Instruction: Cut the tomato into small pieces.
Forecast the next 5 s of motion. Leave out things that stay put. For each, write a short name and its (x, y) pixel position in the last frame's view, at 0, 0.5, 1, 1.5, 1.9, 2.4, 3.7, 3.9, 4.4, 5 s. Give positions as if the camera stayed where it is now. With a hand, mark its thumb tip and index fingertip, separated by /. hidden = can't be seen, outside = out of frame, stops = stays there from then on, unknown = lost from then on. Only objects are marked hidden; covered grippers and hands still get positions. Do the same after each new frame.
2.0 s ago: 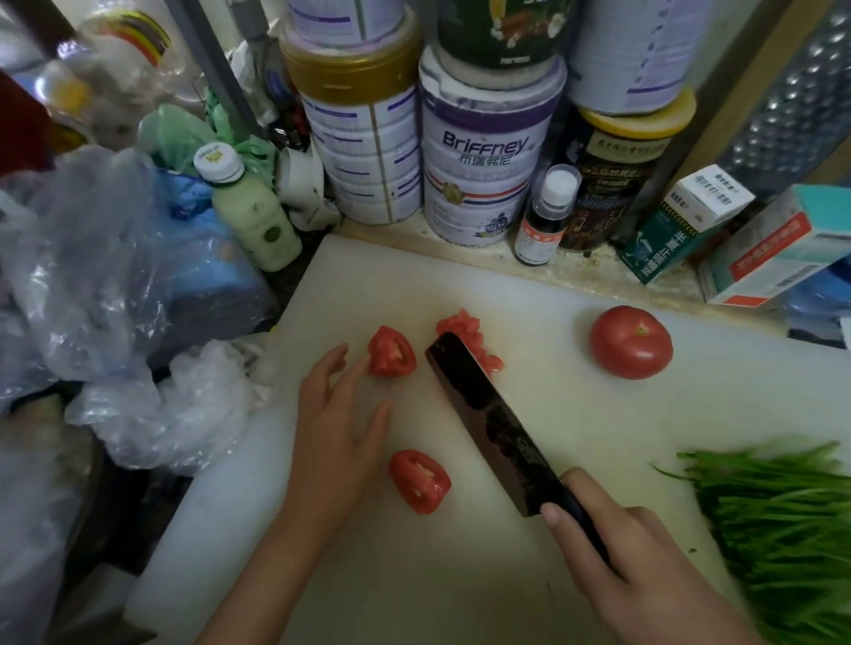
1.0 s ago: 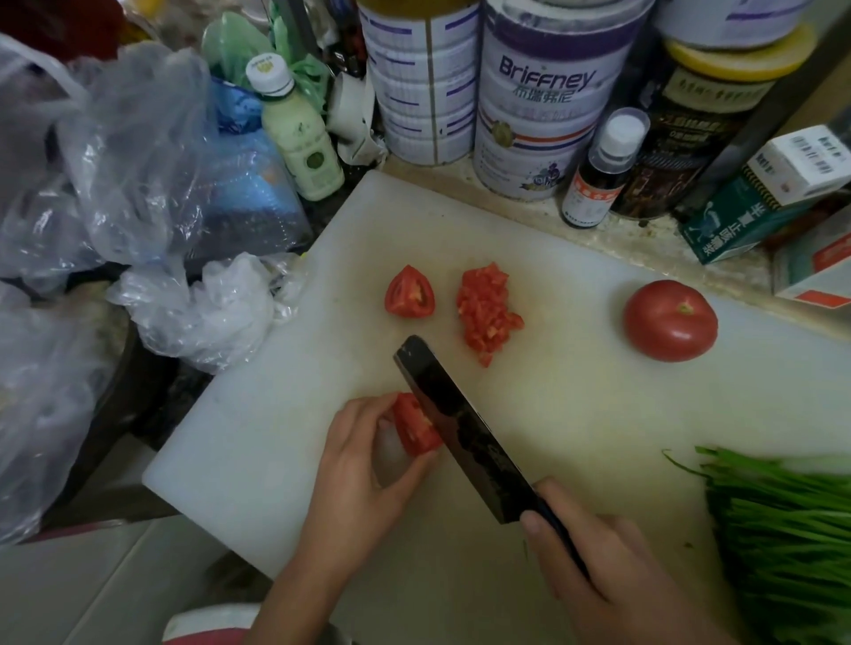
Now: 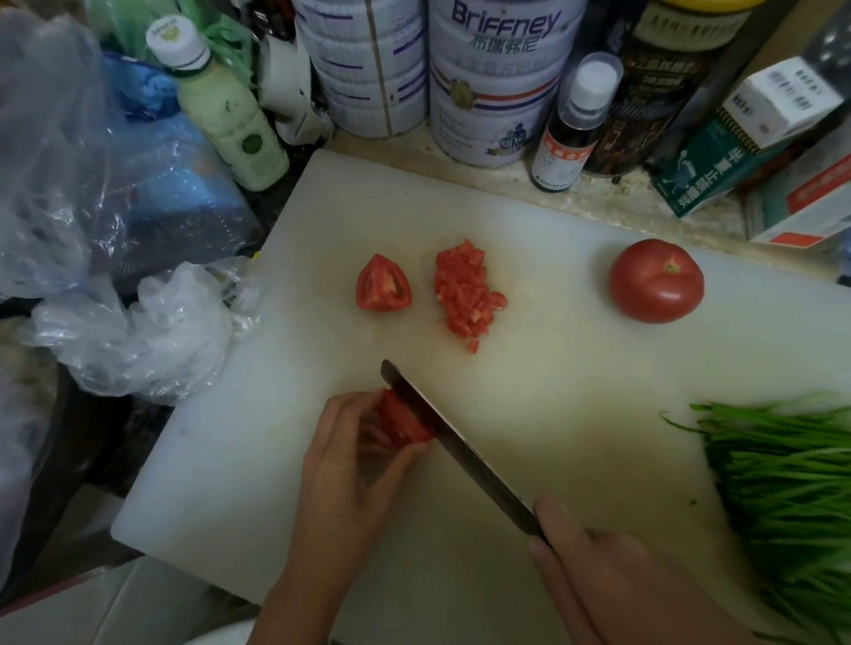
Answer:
black kitchen knife: (465, 455) (427, 421) (438, 427) (418, 401) (410, 392) (463, 408) (421, 410) (417, 410) (416, 414) (422, 425)
red tomato wedge: (406, 419) (400, 418) (399, 428) (401, 437) (405, 438) (407, 428) (393, 422) (394, 420) stops
left hand: (421, 446)/(394, 397) (423, 440)/(395, 393) (426, 441)/(395, 397) (428, 444)/(395, 398) (427, 447)/(398, 403) (422, 444)/(392, 396) (396, 435)/(386, 381) (395, 434)/(381, 382) (400, 426)/(387, 384) (400, 424)/(382, 378)
right hand: (552, 612)/(515, 508) (460, 491)/(466, 479) (479, 503)/(485, 492) (458, 465)/(468, 455) (448, 451)/(459, 449) (512, 498)/(526, 515) (462, 482)/(478, 501) (449, 487)/(471, 502) (449, 491)/(470, 499) (446, 498)/(461, 494)

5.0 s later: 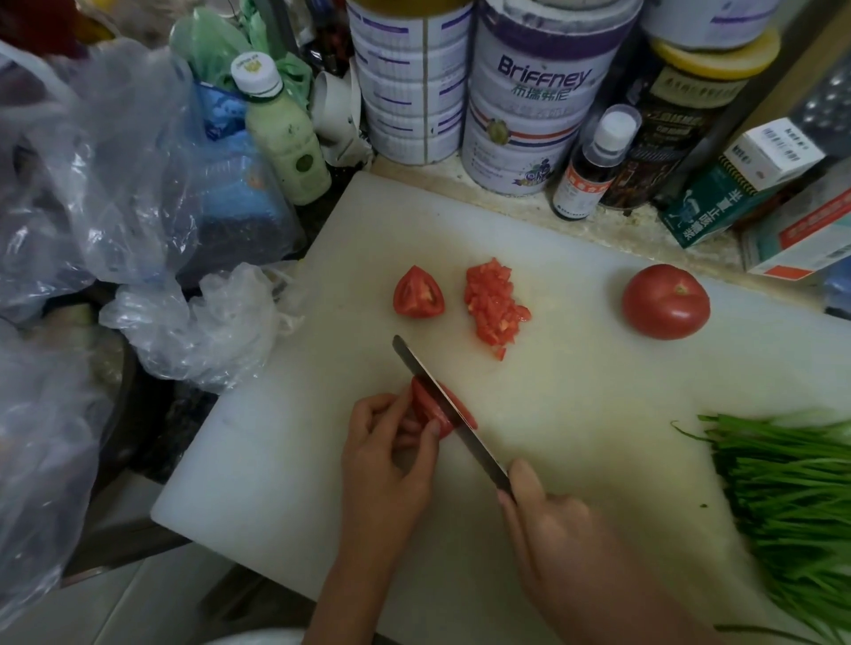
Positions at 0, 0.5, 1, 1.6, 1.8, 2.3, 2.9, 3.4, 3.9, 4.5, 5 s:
black kitchen knife: (457, 420) (464, 431) (454, 409) (462, 415) (465, 422) (452, 400) (461, 413) (446, 409) (452, 404) (442, 419) (429, 401)
red tomato wedge: (433, 407) (438, 413) (424, 405) (411, 406) (407, 408) (404, 415) (421, 418) stops
left hand: (434, 421)/(417, 378) (450, 435)/(427, 383) (437, 437)/(425, 392) (428, 419)/(413, 406) (417, 419)/(406, 417) (417, 429)/(405, 426) (413, 431)/(424, 413) (422, 423)/(427, 412) (427, 421)/(422, 420) stops
right hand: (480, 487)/(493, 486) (492, 496)/(497, 479) (481, 473)/(484, 457) (494, 477)/(502, 475) (500, 481)/(509, 481) (481, 464)/(503, 474) (504, 489)/(515, 497) (497, 498)/(498, 495) (492, 503)/(497, 472) (486, 496)/(491, 489) (457, 468)/(464, 458)

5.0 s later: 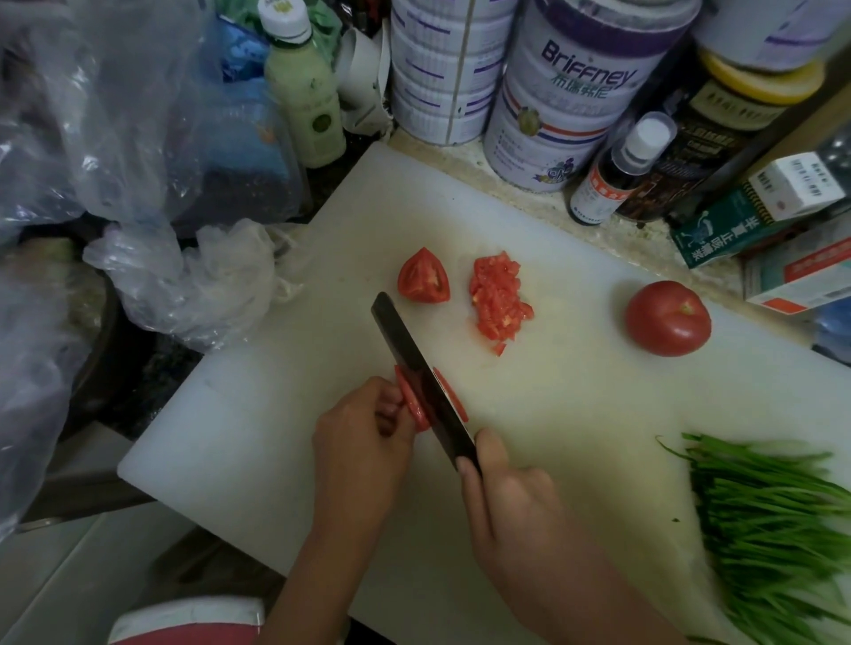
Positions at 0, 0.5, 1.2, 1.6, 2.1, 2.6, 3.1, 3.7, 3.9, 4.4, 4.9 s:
black kitchen knife: (427, 387) (430, 402) (444, 423) (445, 419) (418, 366) (438, 415) (408, 361) (393, 339) (420, 379) (407, 369) (522, 378)
red tomato wedge: (416, 399) (419, 397) (410, 390) (407, 397) (399, 400) (389, 398) (388, 401) (391, 398) (392, 403) (395, 402) (429, 395)
left hand: (414, 409)/(415, 409) (417, 407)/(417, 412) (418, 384)/(415, 398) (409, 387)/(406, 393) (406, 383)/(407, 399) (396, 389)/(396, 393) (398, 397)/(391, 404) (403, 388)/(386, 414) (394, 396)/(383, 410) (403, 386)/(384, 415) (426, 403)/(418, 383)
right hand: (449, 458)/(455, 448) (455, 473)/(464, 446) (464, 480)/(475, 447) (466, 482)/(474, 454) (442, 425)/(446, 414) (466, 481)/(479, 488) (433, 416)/(443, 423) (419, 385)/(432, 397) (448, 439)/(449, 419) (444, 431)/(439, 384) (576, 443)/(565, 416)

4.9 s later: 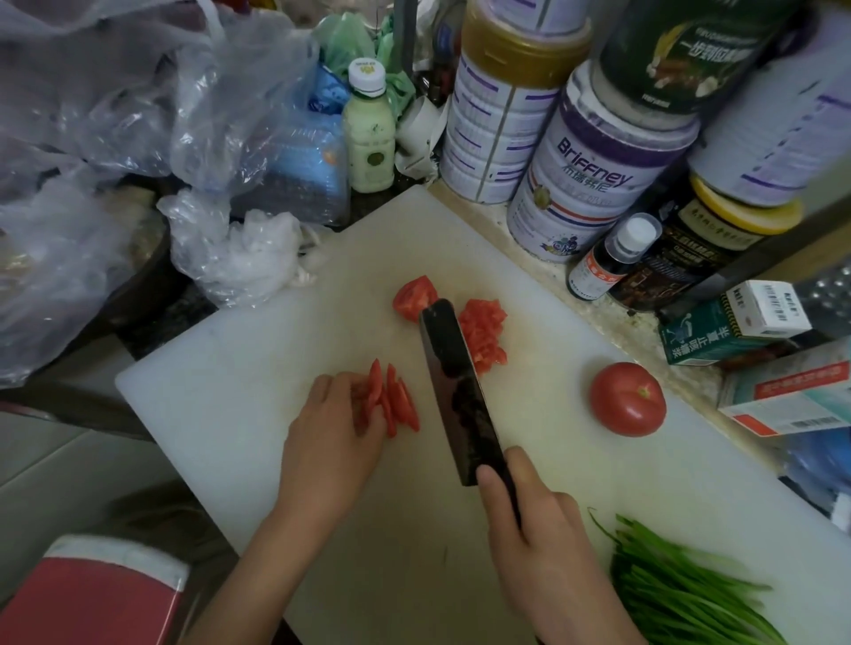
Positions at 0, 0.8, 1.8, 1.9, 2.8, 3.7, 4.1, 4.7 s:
black kitchen knife: (461, 399) (483, 433) (419, 429) (411, 431) (386, 422) (372, 370) (367, 345) (388, 379)
red tomato wedge: (386, 398) (394, 394) (366, 414) (362, 414) (361, 414) (367, 414) (364, 412) (356, 415)
left hand: (381, 404)/(379, 384) (404, 416)/(381, 383) (369, 436)/(361, 391) (366, 434)/(361, 393) (360, 424)/(362, 398) stops
right hand: (487, 466)/(492, 447) (508, 489)/(515, 487) (423, 501)/(444, 481) (419, 534)/(440, 479) (397, 525)/(407, 506) (377, 446)/(391, 455) (369, 402)/(388, 399) (403, 457)/(410, 450)

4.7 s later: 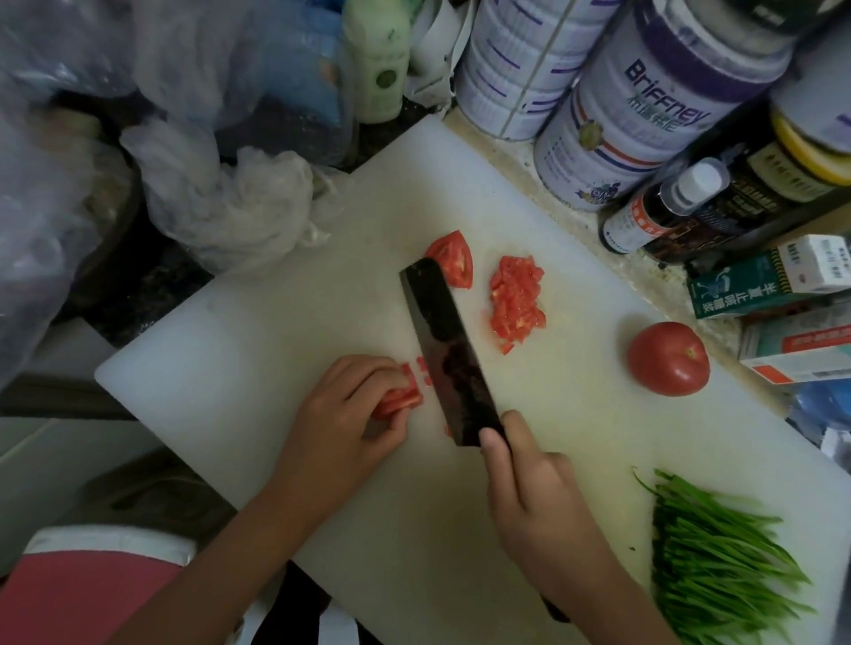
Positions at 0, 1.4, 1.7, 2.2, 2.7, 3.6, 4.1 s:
black kitchen knife: (451, 360) (408, 390) (394, 332) (414, 338) (462, 369) (440, 381) (444, 374)
right hand: (487, 452)/(480, 437) (440, 487)/(455, 462) (418, 413)/(430, 398) (437, 399)/(442, 391) (498, 463)/(494, 462) (468, 469)/(470, 472) (478, 463)/(477, 470)

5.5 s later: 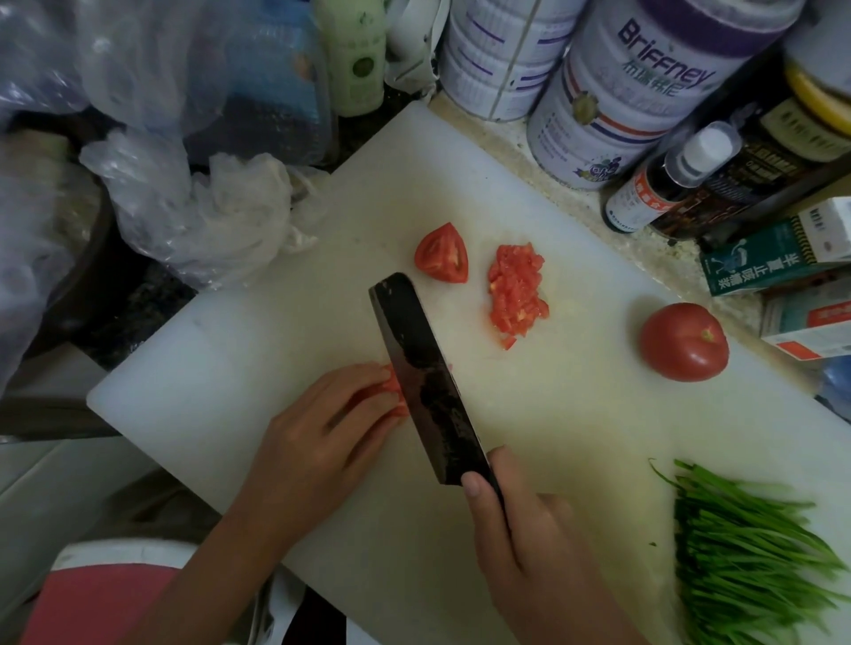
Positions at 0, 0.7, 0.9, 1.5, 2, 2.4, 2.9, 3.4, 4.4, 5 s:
black kitchen knife: (428, 387) (410, 400) (404, 403) (389, 362) (399, 344) (418, 398) (451, 375) (419, 383) (409, 381) (395, 393)
left hand: (390, 412)/(388, 390) (384, 407)/(387, 394) (385, 403)/(385, 393) (383, 405)/(383, 393) (385, 408)/(384, 396) (383, 407)/(381, 396) (384, 412)/(384, 388) (370, 411)/(365, 382) (373, 410)/(373, 395) (370, 408)/(374, 400)
right hand: (467, 495)/(468, 494) (444, 475)/(450, 486) (439, 469)/(445, 481) (411, 458)/(423, 443) (423, 409)/(429, 391) (452, 466)/(454, 456) (483, 478)/(493, 482) (452, 491)/(454, 497) (443, 492)/(448, 491) (414, 481)/(422, 459)

